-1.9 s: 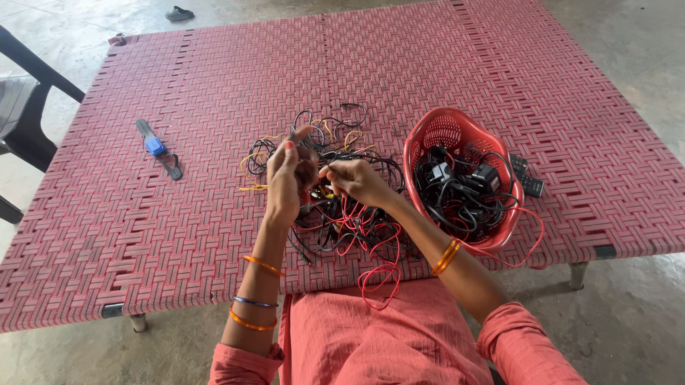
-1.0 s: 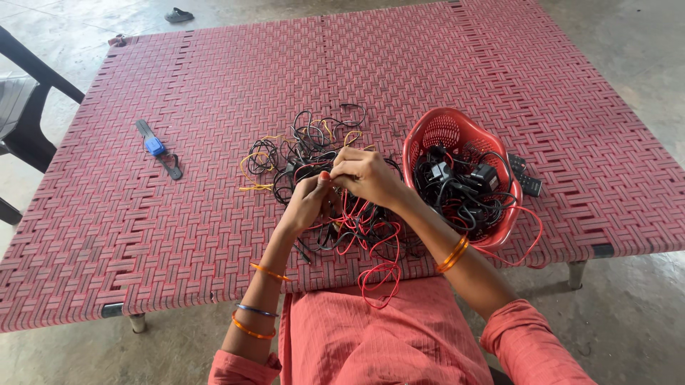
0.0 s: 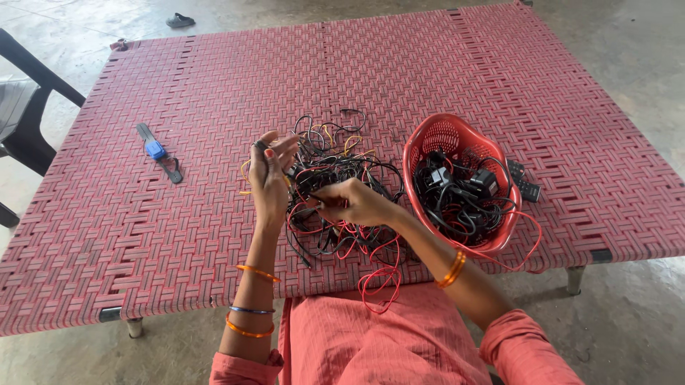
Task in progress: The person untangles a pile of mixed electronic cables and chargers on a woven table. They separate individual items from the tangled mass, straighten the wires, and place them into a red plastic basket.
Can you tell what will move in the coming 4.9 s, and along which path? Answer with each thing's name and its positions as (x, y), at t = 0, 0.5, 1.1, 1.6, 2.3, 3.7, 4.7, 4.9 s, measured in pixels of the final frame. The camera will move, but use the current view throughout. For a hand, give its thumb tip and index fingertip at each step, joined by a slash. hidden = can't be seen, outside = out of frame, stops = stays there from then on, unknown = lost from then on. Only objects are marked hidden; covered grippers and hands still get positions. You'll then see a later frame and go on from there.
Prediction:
long black cable: (270, 155) (324, 179) (315, 166) (294, 148) (338, 170) (301, 159) (265, 144) (241, 160)
left hand: (269, 149)/(280, 134) (318, 173)/(332, 194) (303, 155)/(318, 169) (295, 142)/(309, 144) (336, 172)/(340, 188) (281, 151)/(298, 158) (205, 155)/(224, 161) (230, 159)/(242, 164)
right hand: (322, 213)/(310, 203) (335, 177)/(338, 171) (328, 178)/(325, 179) (331, 208)/(318, 198) (349, 187)/(347, 181) (345, 159)/(343, 158) (414, 113)/(407, 116) (385, 140)/(381, 127)

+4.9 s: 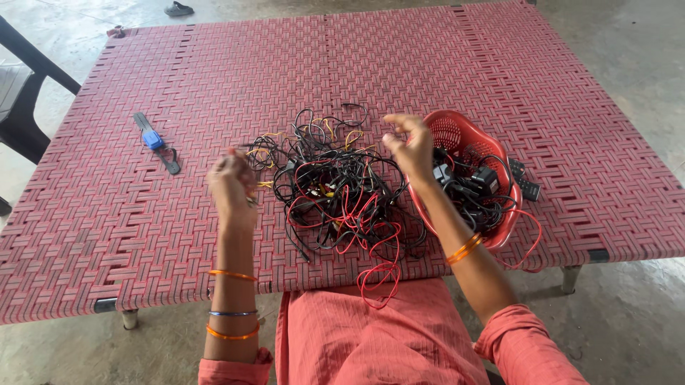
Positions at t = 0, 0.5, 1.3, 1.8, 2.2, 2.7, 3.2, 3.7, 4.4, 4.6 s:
long black cable: (244, 152) (303, 173) (284, 155) (282, 160) (310, 173) (327, 176) (323, 173) (254, 150) (329, 177) (334, 177)
left hand: (233, 150)/(245, 155) (289, 155)/(304, 173) (296, 155)/(301, 145) (287, 171)/(296, 153) (302, 192)/(319, 170) (321, 170)/(333, 194) (312, 160)/(327, 176) (262, 144)/(272, 141) (320, 164)/(338, 188) (327, 165)/(338, 187)
right hand: (389, 135)/(386, 122) (317, 196)/(312, 184) (322, 210)/(319, 205) (333, 208)/(325, 201) (325, 185)/(323, 180) (331, 168)/(327, 162) (330, 174)/(323, 176) (324, 214)/(306, 204) (336, 175)/(336, 169) (338, 171)/(338, 167)

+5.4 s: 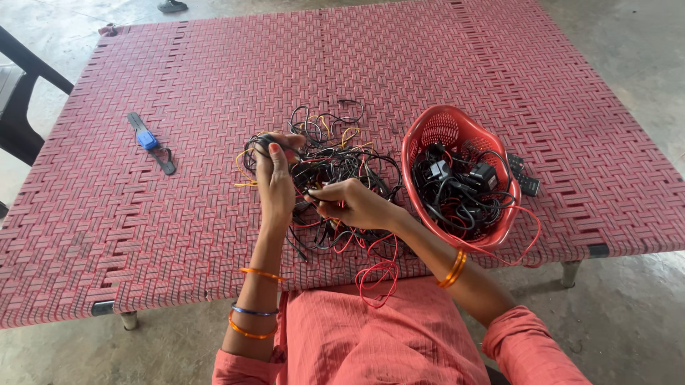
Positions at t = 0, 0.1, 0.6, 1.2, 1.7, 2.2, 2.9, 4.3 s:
long black cable: (267, 144) (251, 145) (325, 167) (329, 153) (269, 139) (336, 164) (332, 170) (304, 133)
left hand: (271, 142)/(289, 141) (263, 139)/(278, 136) (318, 159)/(328, 183) (321, 147)/(333, 164) (284, 135)/(287, 123) (335, 159)/(337, 190) (340, 166)/(335, 185) (283, 111)/(299, 124)
right hand: (320, 210)/(306, 197) (325, 215)/(313, 205) (342, 160)/(343, 157) (336, 161)/(330, 168) (327, 198)/(319, 195) (343, 184)/(345, 174) (347, 157)/(346, 148) (322, 144)/(326, 137)

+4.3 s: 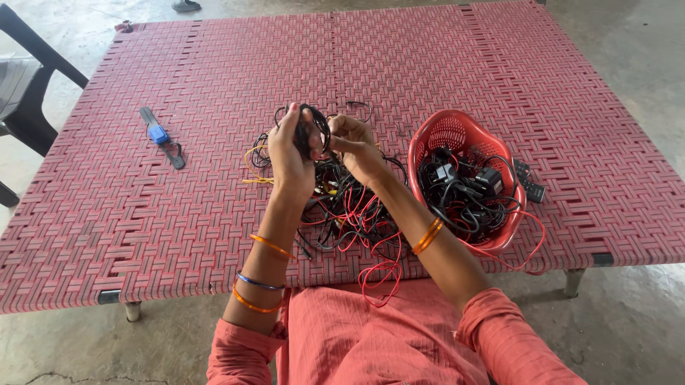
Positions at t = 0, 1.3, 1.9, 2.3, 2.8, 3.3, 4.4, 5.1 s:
long black cable: (311, 129) (306, 141) (271, 138) (274, 139) (273, 141) (260, 141) (243, 134) (287, 136)
left hand: (292, 107)/(307, 120) (289, 118)/(296, 136) (246, 113)/(257, 129) (247, 113)/(258, 130) (249, 116)/(259, 132) (233, 117)/(244, 132) (218, 116)/(227, 132) (274, 119)/(289, 114)
right hand: (328, 141)/(333, 135) (338, 154)/(341, 149) (366, 156)/(371, 151) (356, 155)/(373, 155) (362, 182)/(358, 167) (350, 182)/(371, 175) (372, 162)/(366, 153) (325, 194)/(315, 195)

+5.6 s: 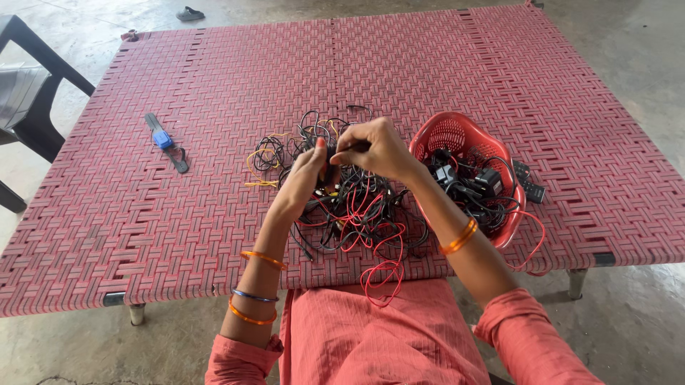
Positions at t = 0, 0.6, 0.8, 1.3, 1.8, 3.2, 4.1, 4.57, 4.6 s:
long black cable: (326, 163) (318, 136) (283, 120) (330, 146) (330, 144) (315, 140) (368, 143) (423, 150) (427, 151)
left hand: (317, 140)/(334, 166) (305, 123)/(320, 133) (290, 112)/(299, 106) (320, 127)/(331, 152) (321, 124)/(326, 152) (318, 133)/(323, 134) (371, 141)/(375, 143) (421, 149)/(432, 144) (426, 151)/(437, 147)
right hand: (336, 162)/(340, 152) (322, 127)/(317, 135) (316, 153)/(310, 154) (326, 161)/(326, 153) (335, 124)/(332, 121) (330, 154)/(331, 130) (374, 146)/(368, 138) (432, 144)/(424, 139) (435, 143)/(429, 138)

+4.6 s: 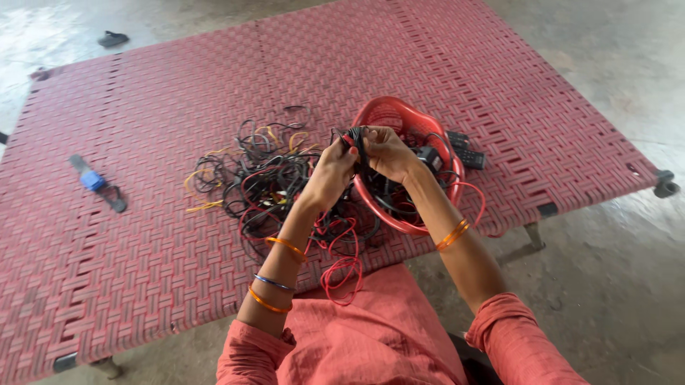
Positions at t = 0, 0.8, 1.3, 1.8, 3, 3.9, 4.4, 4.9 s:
long black cable: (358, 148) (387, 162) (391, 173) hidden hidden hidden hidden hidden
flat black cable: hidden hidden hidden hidden (306, 208) (249, 144) (244, 146) (251, 134)
left hand: (355, 149)/(365, 142) (375, 171)/(386, 169) (390, 177)/(388, 176) (313, 173)/(309, 169) (311, 212)/(306, 204) (247, 155)/(263, 152) (243, 148)/(263, 152) (219, 148)/(232, 164)
right hand: (364, 138)/(357, 134) (384, 167)/(395, 153) (395, 184)/(398, 169) (326, 178)/(321, 161) (314, 208)/(310, 201) (262, 138)/(243, 130) (245, 137)/(224, 121) (270, 137)/(273, 145)

